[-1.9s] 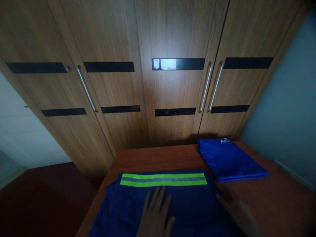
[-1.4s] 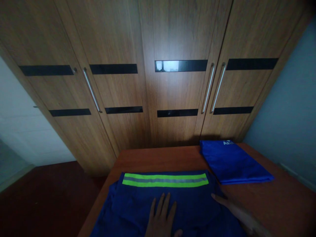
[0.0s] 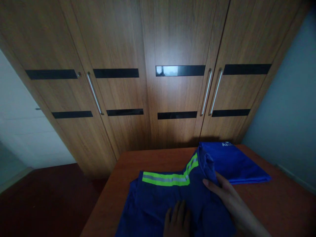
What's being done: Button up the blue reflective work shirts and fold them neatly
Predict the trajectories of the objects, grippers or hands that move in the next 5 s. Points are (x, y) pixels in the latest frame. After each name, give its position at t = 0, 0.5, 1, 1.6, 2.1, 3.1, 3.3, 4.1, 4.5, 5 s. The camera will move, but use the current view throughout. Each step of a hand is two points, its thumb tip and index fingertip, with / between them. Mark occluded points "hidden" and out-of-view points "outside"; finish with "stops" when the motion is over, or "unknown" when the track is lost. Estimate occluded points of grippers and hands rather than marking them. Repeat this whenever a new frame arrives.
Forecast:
blue reflective work shirt: (175, 199) (170, 198) (163, 198) (153, 200) (152, 199) (154, 199) (157, 201) (161, 200) (189, 189) (231, 154)
left hand: (183, 224)/(189, 208) (184, 204)/(186, 184) unknown
right hand: (207, 178)/(201, 167) (192, 175)/(187, 169) (169, 180)/(168, 167) (158, 213)/(157, 191) (160, 221)/(159, 198) (180, 198)/(182, 184) (188, 202)/(190, 193) (191, 208)/(190, 189) (213, 188)/(213, 174) (252, 152)/(257, 142)

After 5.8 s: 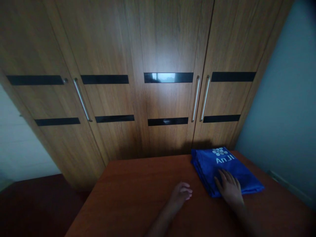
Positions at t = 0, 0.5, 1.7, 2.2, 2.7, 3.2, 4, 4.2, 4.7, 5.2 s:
left hand: (191, 193)/(189, 188) (168, 201)/(170, 197) (162, 208)/(169, 206) (163, 208)/(170, 205) (163, 209)/(170, 208) (163, 213)/(169, 209) (163, 213)/(170, 210) (163, 213)/(170, 203) (163, 214)/(171, 201) (163, 212)/(170, 199)
right hand: (217, 178)/(219, 170) (184, 187)/(181, 178) (167, 204)/(164, 206) (168, 204)/(164, 205) (169, 205)/(165, 205) (169, 206)/(165, 206) (169, 206)/(165, 206) (169, 206)/(165, 206) (169, 206)/(165, 207) (167, 205)/(163, 206)

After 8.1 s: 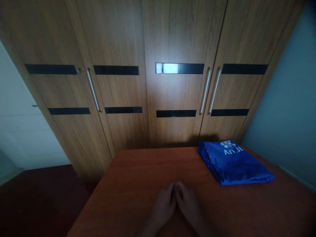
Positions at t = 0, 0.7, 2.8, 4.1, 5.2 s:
blue reflective work shirt: (235, 162) (235, 162) (209, 170) (170, 185) (170, 185)
left hand: (174, 197)/(182, 185) (174, 198)/(182, 185) (187, 171)/(184, 168) (142, 175)/(143, 170) (156, 182)/(159, 173)
right hand: (177, 190)/(174, 192) (178, 191)/(174, 193) (220, 161)/(221, 158) (193, 179)/(194, 171) (162, 186)/(163, 176)

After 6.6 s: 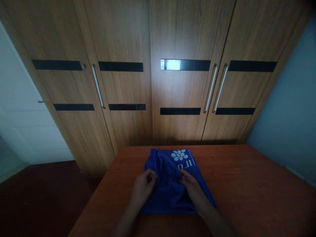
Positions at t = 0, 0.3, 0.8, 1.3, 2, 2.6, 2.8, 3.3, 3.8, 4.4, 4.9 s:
blue reflective work shirt: (173, 181) (170, 181) (172, 172) (196, 176) (198, 182) (201, 183) (206, 182) (210, 175) (183, 170) (184, 177) (187, 178)
left hand: (157, 176)/(157, 178) (160, 174)/(161, 176) (167, 189)/(170, 172) (145, 170)/(146, 170) (145, 173)/(147, 172) (159, 175)/(156, 171) (166, 173)/(162, 173) (163, 157)/(161, 155) (139, 161)/(134, 159) (145, 170)/(141, 164) (143, 180)/(139, 167)
right hand: (178, 181)/(173, 169) (171, 176)/(168, 169) (167, 174)/(167, 168) (226, 149)/(218, 146) (242, 174)/(240, 175) (246, 177)/(247, 176) (248, 176)/(250, 176) (256, 160)/(255, 157) (226, 154)/(224, 151) (227, 172)/(227, 165) (243, 183)/(236, 173)

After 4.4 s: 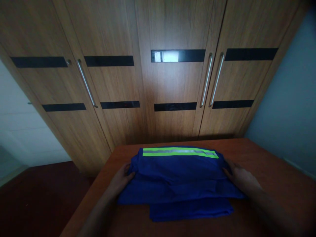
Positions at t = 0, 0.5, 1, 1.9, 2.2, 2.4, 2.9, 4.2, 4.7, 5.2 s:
blue reflective work shirt: (179, 175) (182, 177) (181, 179) (179, 174) (179, 177) (180, 176) (181, 175) (182, 172) (180, 193) (179, 198)
left hand: (137, 171)/(135, 164) (135, 182)/(132, 167) (141, 187)/(145, 171) (157, 160)/(158, 153) (149, 166)/(152, 157) (145, 162)/(148, 158) (127, 154)/(127, 151) (128, 211)/(129, 208) unknown
right hand: (224, 168)/(224, 160) (239, 179)/(232, 168) unknown

